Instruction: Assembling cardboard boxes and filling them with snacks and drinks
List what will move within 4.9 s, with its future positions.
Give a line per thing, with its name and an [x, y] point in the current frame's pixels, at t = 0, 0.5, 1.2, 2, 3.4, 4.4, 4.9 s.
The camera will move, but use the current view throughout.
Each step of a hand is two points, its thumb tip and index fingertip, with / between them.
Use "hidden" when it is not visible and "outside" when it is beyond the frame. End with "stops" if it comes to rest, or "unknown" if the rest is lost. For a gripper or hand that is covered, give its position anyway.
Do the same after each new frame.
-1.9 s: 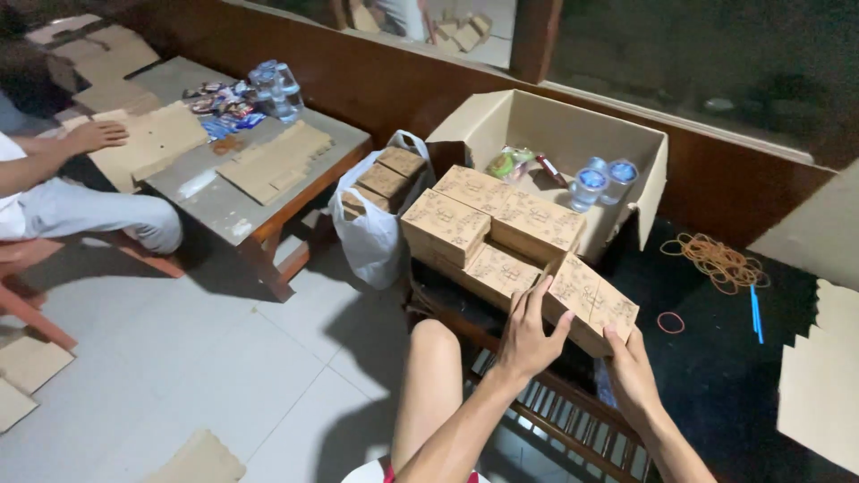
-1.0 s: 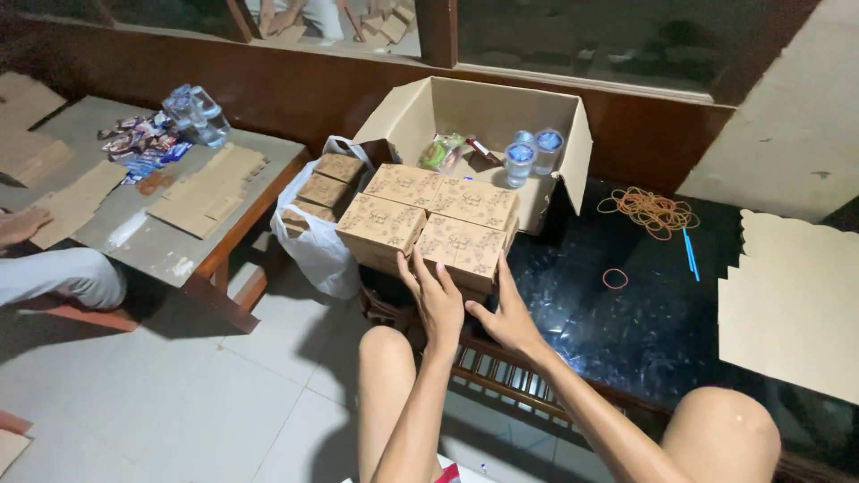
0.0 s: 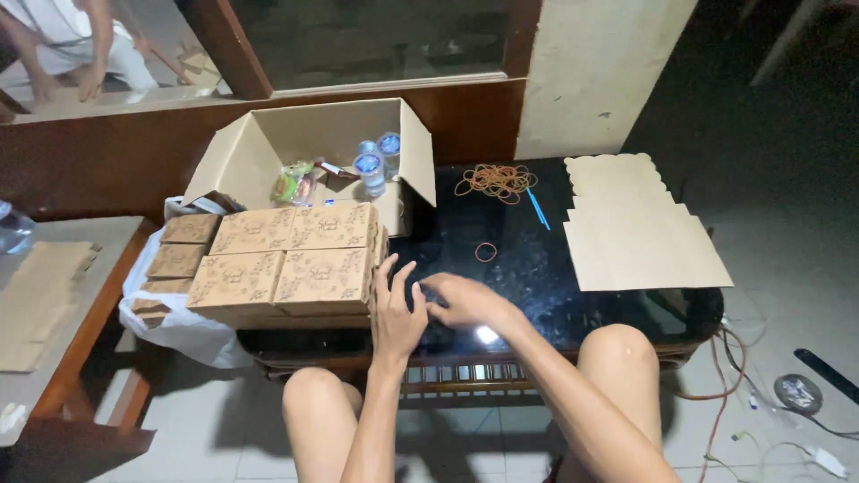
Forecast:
scalloped cardboard box blank: [634, 225] [634, 224] [632, 225] [638, 209] [495, 256] [477, 262] [468, 268]
left hand: [413, 284]/[411, 262] [471, 311]/[468, 293] [472, 323]/[469, 303] [470, 325]/[466, 307] [456, 313]/[456, 303] [464, 320]/[465, 315] [450, 317]/[443, 293]
right hand: [424, 307]/[420, 286] [555, 273]/[608, 260] [604, 254]/[603, 261] [628, 258]/[637, 259] [463, 329]/[469, 315] [496, 330]/[481, 316] [512, 314]/[514, 305]

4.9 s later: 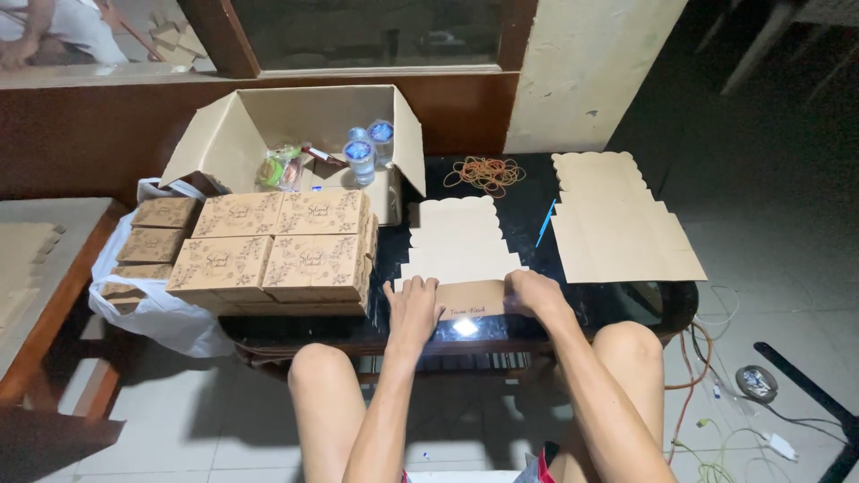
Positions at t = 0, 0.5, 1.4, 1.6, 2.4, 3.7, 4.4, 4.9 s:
scalloped cardboard box blank: [459, 259] [462, 258] [458, 257] [458, 256] [463, 273] [469, 274] stops
left hand: [441, 307]/[434, 283] [461, 319]/[458, 287] [479, 322]/[467, 292] [451, 309]/[425, 284] [444, 348]/[442, 309] [424, 289]/[417, 265] [463, 330]/[471, 284] [442, 298]/[418, 276]
right hand: [501, 305]/[503, 297] [462, 316]/[452, 286] [472, 291]/[490, 268] [472, 293]/[491, 268] [484, 347]/[484, 298] [513, 285]/[514, 280] [448, 290]/[452, 271] [490, 275]/[508, 255]

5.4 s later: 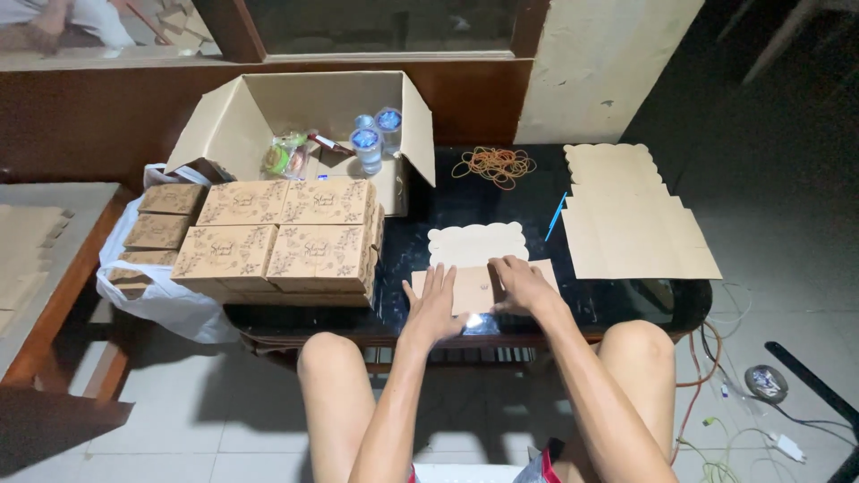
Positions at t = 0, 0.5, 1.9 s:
scalloped cardboard box blank: [479, 267] [474, 244] [489, 274]
left hand: [468, 317]/[454, 269] [450, 290]/[454, 276] [478, 266]/[472, 208]
right hand: [493, 312]/[490, 262] [506, 275]/[494, 272] [501, 261]/[502, 194]

